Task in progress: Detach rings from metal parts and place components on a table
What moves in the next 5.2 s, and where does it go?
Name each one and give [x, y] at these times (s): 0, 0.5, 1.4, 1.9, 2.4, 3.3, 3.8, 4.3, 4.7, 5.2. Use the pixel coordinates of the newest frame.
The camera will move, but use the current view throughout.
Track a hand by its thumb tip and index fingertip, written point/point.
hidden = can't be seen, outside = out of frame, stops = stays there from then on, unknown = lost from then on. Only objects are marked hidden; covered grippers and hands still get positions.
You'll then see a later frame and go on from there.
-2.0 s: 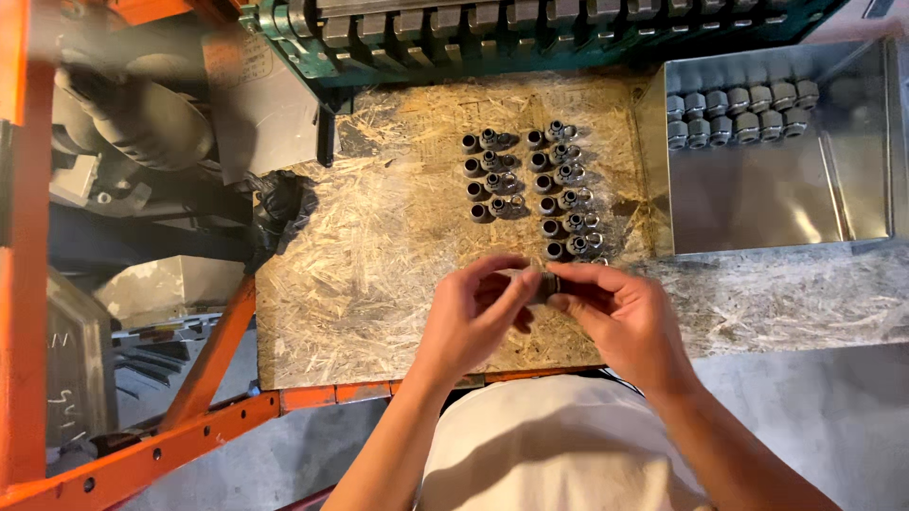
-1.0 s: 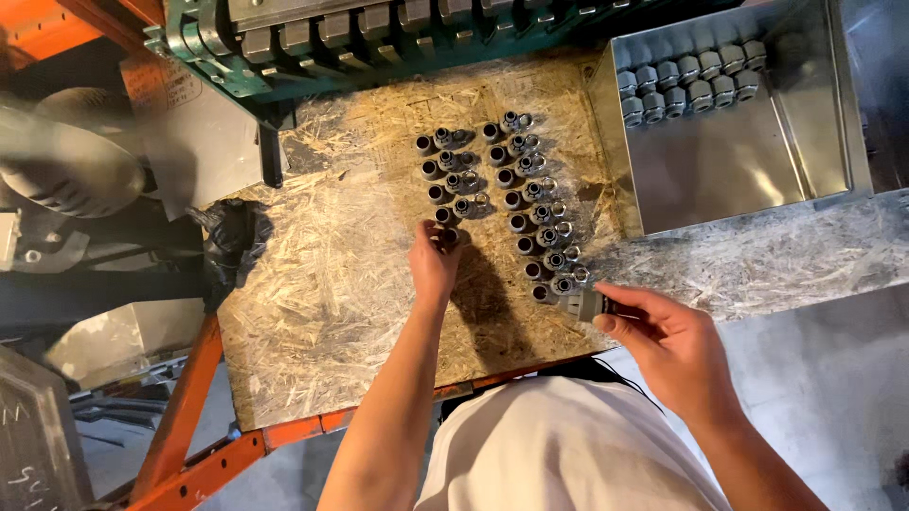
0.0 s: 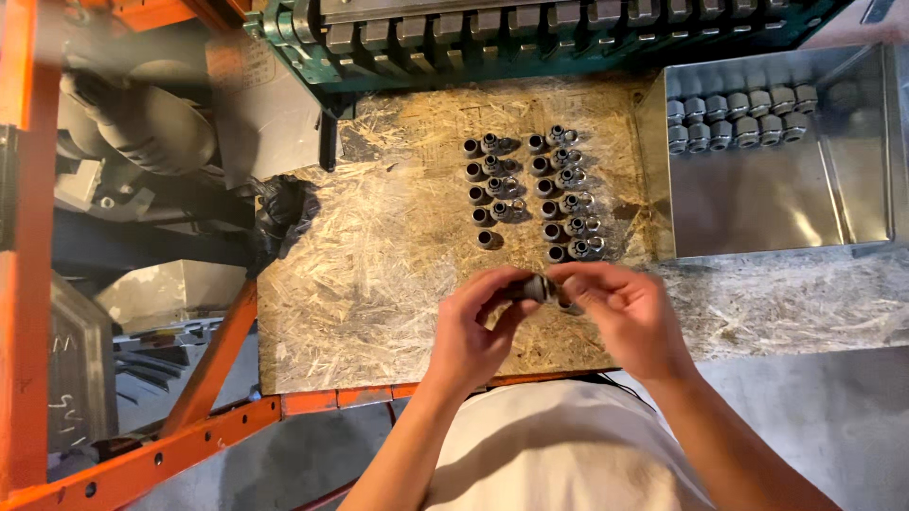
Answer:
threaded hex fitting: [528, 290] [530, 291] [528, 294] [530, 314] [537, 297] [503, 236] stops
thin metal ring: [544, 288] [546, 290] [548, 296] [542, 314] [561, 296] [615, 319] [596, 319] [566, 282] [548, 260] [531, 238]
left hand: [537, 303]/[532, 274] [532, 305]/[527, 275] [533, 300]/[534, 278] [542, 290]/[546, 318] [555, 301]/[547, 287] [508, 248]/[505, 227] [516, 254]/[496, 228] [438, 352]/[439, 353] [428, 359]/[431, 353] [442, 352]/[443, 350]
right hand: [560, 292]/[549, 270] [584, 262]/[551, 260] [553, 310]/[544, 285] [561, 324]/[546, 314] [560, 304]/[557, 288] [602, 330]/[604, 305] [589, 327]/[584, 308] [532, 236]/[530, 210] [534, 237]/[532, 220] [591, 232]/[601, 222]

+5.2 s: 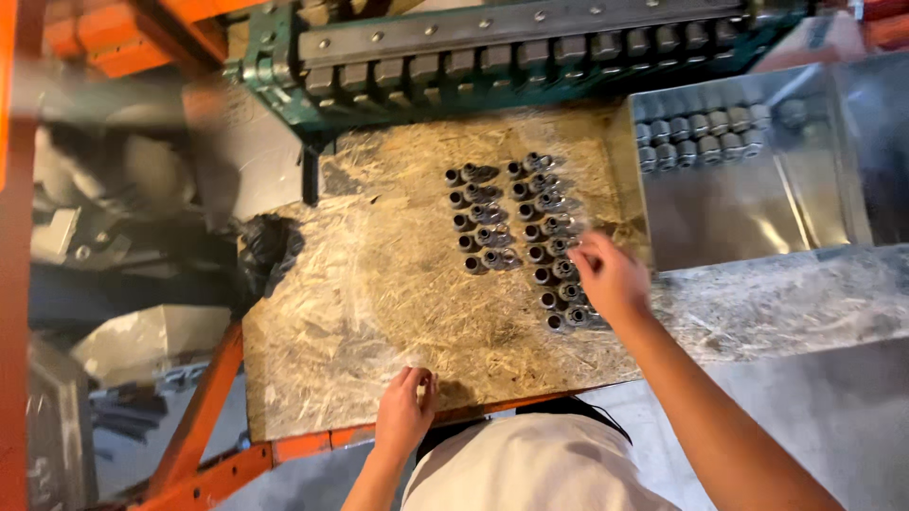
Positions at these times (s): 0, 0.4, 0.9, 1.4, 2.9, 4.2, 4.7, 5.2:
metal hex fitting: hidden hidden hidden hidden [855, 230] [885, 272] [880, 269] [841, 270]
thin metal ring: hidden hidden hidden hidden hidden [907, 268] [886, 265] [817, 280]
left hand: [431, 381]/[432, 379] [461, 356]/[442, 386] [481, 356]/[464, 386] [611, 328]/[613, 364] [876, 272]/[867, 216] [888, 279]/[886, 254] [875, 280]/[872, 252] [859, 280]/[853, 254]
right hand: [568, 252]/[577, 242] [601, 348]/[596, 326] [658, 368]/[652, 349] [821, 277]/[819, 265] [867, 244]/[852, 212] outside/[892, 244] [897, 240]/[839, 248] [855, 259]/[821, 263]

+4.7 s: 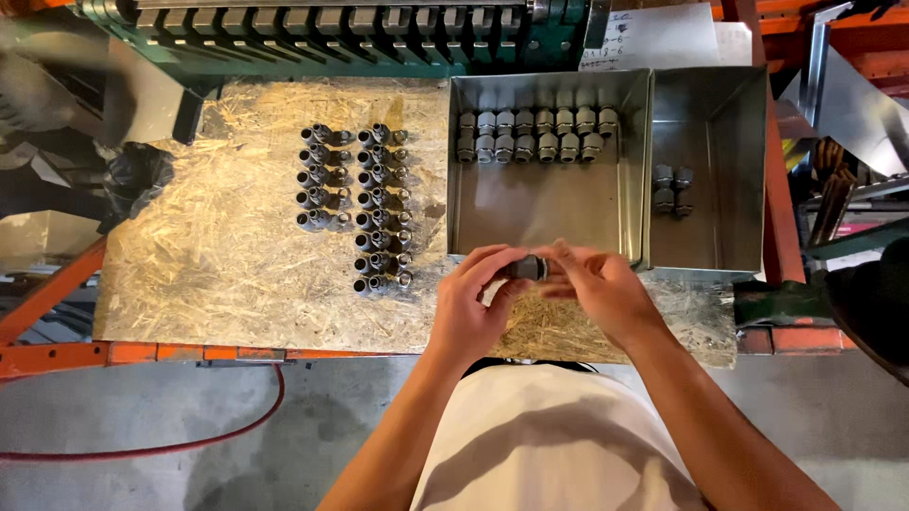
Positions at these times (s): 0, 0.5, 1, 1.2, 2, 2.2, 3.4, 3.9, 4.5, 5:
metal hex fitting: [525, 267] [508, 265] [473, 284] [456, 290] [469, 283] stops
thin metal ring: [543, 267] [511, 276] [487, 283] [510, 297] [488, 284] stops
metal hex fitting: [683, 203] [683, 203] [683, 203] [683, 203] [683, 203] [683, 203] [534, 270] [502, 279] [499, 280] [509, 279]
left hand: [526, 278]/[523, 250] [511, 275]/[508, 249] [475, 262]/[482, 286] [475, 295]/[464, 284] [474, 296]/[469, 273] [457, 314]/[455, 279] [518, 306]/[515, 260] [507, 289]/[503, 268] [508, 289]/[500, 263] [518, 287]/[513, 261]
right hand: [557, 244]/[540, 248] [528, 258]/[520, 260] [510, 284]/[498, 276] [502, 306]/[499, 272] [500, 291]/[490, 273] [504, 298]/[503, 284] [545, 280]/[547, 253] [523, 288]/[522, 270] [552, 257]/[533, 259] [549, 259]/[528, 259]

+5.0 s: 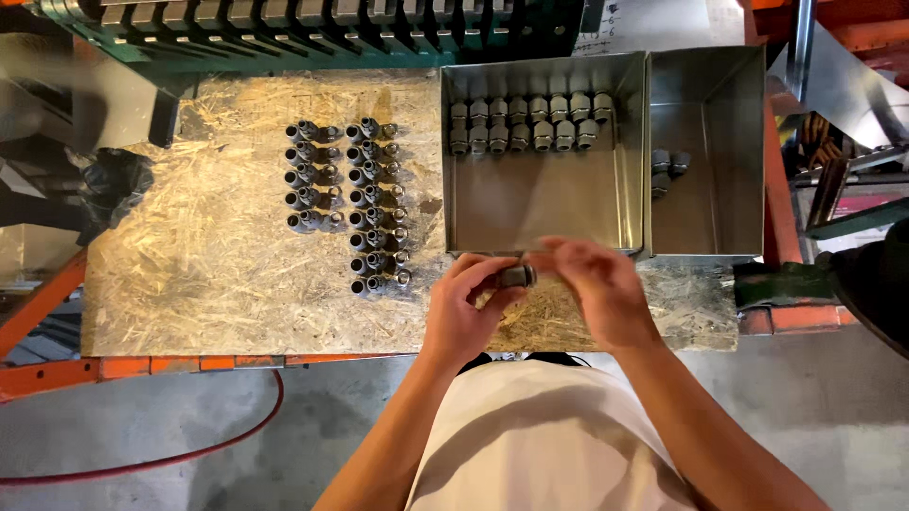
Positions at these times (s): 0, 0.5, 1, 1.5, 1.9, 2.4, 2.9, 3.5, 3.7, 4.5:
metal hex fitting: [513, 277] [516, 273] [495, 281] [467, 303] [471, 302] [475, 298] [475, 298] [475, 298] [475, 298] hidden
thin metal ring: [530, 275] [534, 272] [512, 277] [505, 302] [497, 297] [496, 296] [496, 296] [496, 296] [496, 296] hidden
metal hex fitting: hidden hidden hidden hidden hidden hidden hidden hidden [665, 208] [516, 271]
left hand: [522, 284]/[515, 257] [528, 285]/[518, 261] [497, 261]/[500, 289] [477, 316]/[466, 293] [476, 312]/[467, 292] [473, 323]/[458, 293] [470, 344]/[458, 321] [469, 340]/[460, 328] [466, 341]/[459, 328] [513, 281]/[517, 245]
right hand: [552, 253]/[530, 254] [534, 286]/[532, 260] [537, 286]/[524, 266] [506, 311]/[495, 287] [501, 302]/[493, 282] [525, 286]/[532, 277] [664, 227]/[663, 214] [670, 229]/[653, 213] [676, 229]/[676, 201] [542, 292]/[494, 253]

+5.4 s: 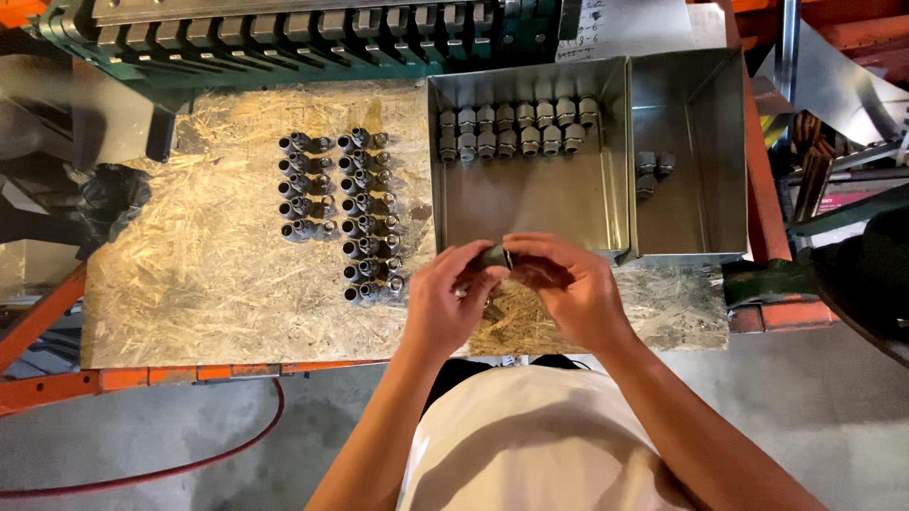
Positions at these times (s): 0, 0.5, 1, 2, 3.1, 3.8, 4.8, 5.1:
metal hex fitting: [493, 258] [504, 260] [510, 259] [497, 288] [506, 277] stops
thin metal ring: [508, 258] [522, 258] [528, 257] [552, 288] [528, 278] stops
metal hex fitting: [646, 186] [646, 186] [646, 186] [646, 186] [646, 186] [648, 192] [553, 270] [551, 261]
left hand: [498, 265]/[492, 245] [515, 272]/[507, 246] [516, 267]/[510, 240] [506, 298]/[505, 279] [500, 317]/[496, 277] [493, 358]/[479, 354] [556, 283]/[563, 261] [549, 267]/[545, 245]
right hand: [513, 273]/[507, 247] [535, 236]/[510, 243] [554, 226]/[532, 233] [544, 300]/[537, 277] [624, 250]/[622, 241] [646, 207]/[669, 211] [562, 270]/[555, 246] [565, 280]/[565, 251]

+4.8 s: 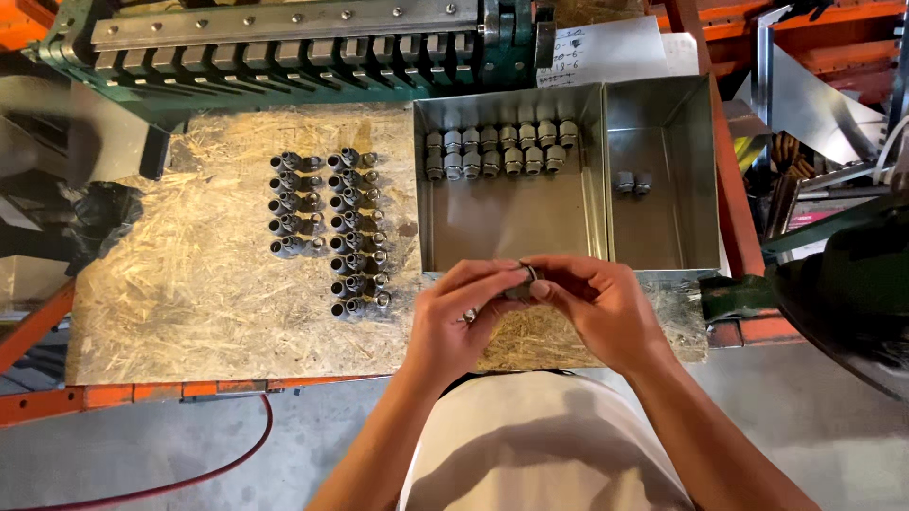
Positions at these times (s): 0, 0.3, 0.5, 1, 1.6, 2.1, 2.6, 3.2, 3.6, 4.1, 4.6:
metal hex fitting: [518, 284] [517, 275] [517, 276] [512, 276] [516, 277] [487, 315] [488, 315] [489, 312] [489, 312] [489, 312] hidden
thin metal ring: [531, 275] [532, 274] [535, 275] [531, 274] [533, 281] [519, 315] [512, 312] stops
pair of metal hex fittings: [633, 183] [633, 183] [633, 183] [633, 183] [633, 183] [633, 183] [633, 183] [633, 183] [644, 188] [582, 222] [526, 281]
left hand: [520, 296]/[526, 275] [514, 280]/[513, 260] [515, 287]/[516, 260] [514, 288]/[515, 261] [505, 271]/[513, 263] [494, 331]/[493, 317] [492, 330]/[490, 313] [485, 352]/[474, 329] [476, 355]/[464, 342] [477, 315]/[483, 298] [523, 294]/[521, 270]
right hand: [531, 283]/[525, 260] [532, 294]/[532, 266] [542, 275]/[535, 258] [561, 246]/[533, 253] [543, 288]/[532, 258] [518, 328]/[513, 304] [535, 308]/[503, 293] [592, 266]/[577, 259] [638, 180]/[658, 196] [582, 227]/[594, 205] [544, 296]/[538, 268]

